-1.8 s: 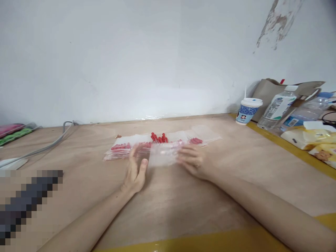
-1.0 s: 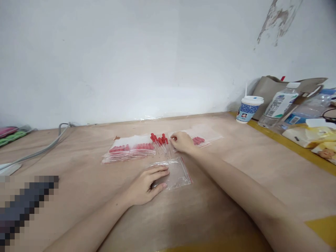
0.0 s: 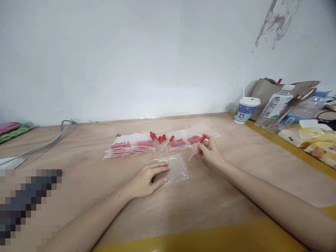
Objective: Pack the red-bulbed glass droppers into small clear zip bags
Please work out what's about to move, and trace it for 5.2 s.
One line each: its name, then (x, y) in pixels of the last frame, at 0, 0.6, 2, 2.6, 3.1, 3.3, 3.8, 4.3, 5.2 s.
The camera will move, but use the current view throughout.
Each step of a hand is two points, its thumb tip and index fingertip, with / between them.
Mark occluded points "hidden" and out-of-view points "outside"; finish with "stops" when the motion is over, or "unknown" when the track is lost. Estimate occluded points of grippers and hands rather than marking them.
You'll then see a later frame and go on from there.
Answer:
small clear zip bag: (171, 169) (173, 167) (174, 166) (176, 168) (179, 170) (179, 171) (180, 171) (176, 172) (180, 170)
red-bulbed glass dropper: (197, 147) (188, 163) (182, 171) (181, 176) (184, 179) stops
red-bulbed glass dropper: (168, 143) (168, 143) (168, 143) (168, 143) (168, 143) (168, 143) (168, 143) (168, 141) (205, 152)
right hand: (197, 142)/(201, 134) (194, 160)/(196, 157) (187, 171)/(187, 166) (190, 166)/(193, 161) (193, 155)/(192, 153) (183, 150)/(179, 141) (178, 135)/(182, 138) (168, 139)/(170, 137) (200, 151)/(209, 137)

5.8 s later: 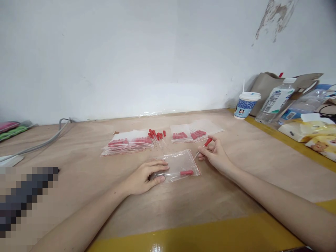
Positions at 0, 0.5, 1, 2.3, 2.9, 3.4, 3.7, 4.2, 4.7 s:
red-bulbed glass dropper: (203, 149) (191, 162) (180, 166) (181, 170) stops
red-bulbed glass dropper: hidden hidden hidden (196, 139) (196, 155) (188, 161) (181, 163) (177, 164) (180, 166)
left hand: (164, 178)/(171, 169) (164, 178)/(170, 163) (164, 178)/(170, 163) (163, 178)/(171, 167) (163, 177)/(169, 161) (164, 177)/(171, 162) (165, 177)/(171, 162) (165, 177)/(172, 164) (163, 174)/(171, 165)
right hand: (198, 147)/(207, 139) (197, 161)/(198, 160) (190, 164)/(189, 163) (193, 136)/(199, 124) (202, 147)/(204, 146) (195, 161)/(191, 159) (191, 161)/(186, 155) (191, 158)/(188, 157) (172, 138)/(170, 137)

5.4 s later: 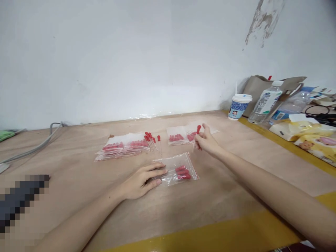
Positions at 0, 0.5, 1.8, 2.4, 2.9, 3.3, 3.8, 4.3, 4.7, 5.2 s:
red-bulbed glass dropper: (197, 136) (197, 152) (176, 165) stops
red-bulbed glass dropper: (160, 143) (160, 143) (160, 143) (160, 143) (182, 144) (204, 146) (200, 149) (189, 161) (179, 162) (176, 162)
right hand: (194, 138)/(198, 125) (200, 148)/(205, 145) (190, 162)/(184, 164) (166, 139)/(165, 137) unknown

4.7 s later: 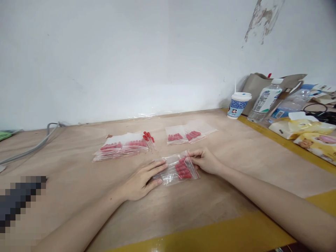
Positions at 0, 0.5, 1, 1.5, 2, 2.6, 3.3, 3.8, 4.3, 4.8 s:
small clear zip bag: (177, 168) (177, 168) (191, 143) (189, 133) stops
small clear zip bag: (206, 127) (206, 127) (206, 127) (203, 126) (200, 127) (159, 173) (158, 172) (159, 171) (162, 173) (162, 173)
red-bulbed glass dropper: hidden hidden hidden hidden hidden hidden (160, 139) (179, 131) (191, 152) (192, 150)
right hand: (185, 159)/(182, 161) (186, 153)/(186, 153) (196, 132)/(197, 134) (199, 129)/(202, 136) (206, 130)/(207, 132) (166, 169)/(170, 168) (152, 139)/(157, 135) (177, 134)/(177, 131) (185, 154)/(195, 139) (188, 150)/(197, 138)

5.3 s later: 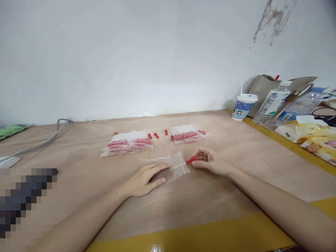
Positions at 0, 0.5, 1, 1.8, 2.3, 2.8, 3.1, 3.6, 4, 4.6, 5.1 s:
red-bulbed glass dropper: (185, 163) (180, 171) (176, 172) stops
red-bulbed glass dropper: (172, 143) (172, 143) (172, 143) (172, 143) (171, 143) (173, 142) (197, 141) (187, 157) (181, 165) (175, 169) (175, 169)
red-bulbed glass dropper: (167, 137) (167, 137) (167, 137) (167, 137) (167, 137) (167, 137) (167, 137) (167, 137) (167, 137) (167, 137) (182, 139)
right hand: (192, 163)/(195, 158) (189, 172)/(188, 169) (183, 163)/(189, 171) (186, 164)/(192, 166) (175, 142)/(174, 141) (170, 138)/(170, 137) (198, 136)/(199, 130) (194, 152)/(196, 149) (191, 165)/(188, 164) (190, 154)/(188, 151) (165, 140)/(166, 131)

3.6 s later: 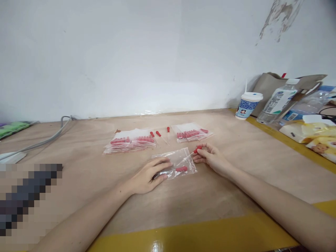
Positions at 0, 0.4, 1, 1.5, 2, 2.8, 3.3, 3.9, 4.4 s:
red-bulbed glass dropper: (190, 155) (184, 163) (178, 167) stops
red-bulbed glass dropper: (169, 134) (169, 134) (169, 134) (185, 137) (201, 140) (189, 161) (177, 164) stops
left hand: (166, 175)/(175, 165) (167, 176)/(174, 163) (167, 176)/(174, 165) (166, 176)/(174, 166) (167, 176)/(174, 166) (166, 175)/(171, 157) (167, 175)/(172, 158) (168, 176)/(175, 163) (167, 177)/(174, 164)
right hand: (196, 150)/(198, 148) (193, 163)/(190, 162) (192, 152)/(191, 150) (167, 138)/(168, 129) (197, 137)/(207, 127) (195, 160)/(196, 157) (186, 161)/(188, 164) (186, 142)/(188, 145) (157, 128)/(158, 124)

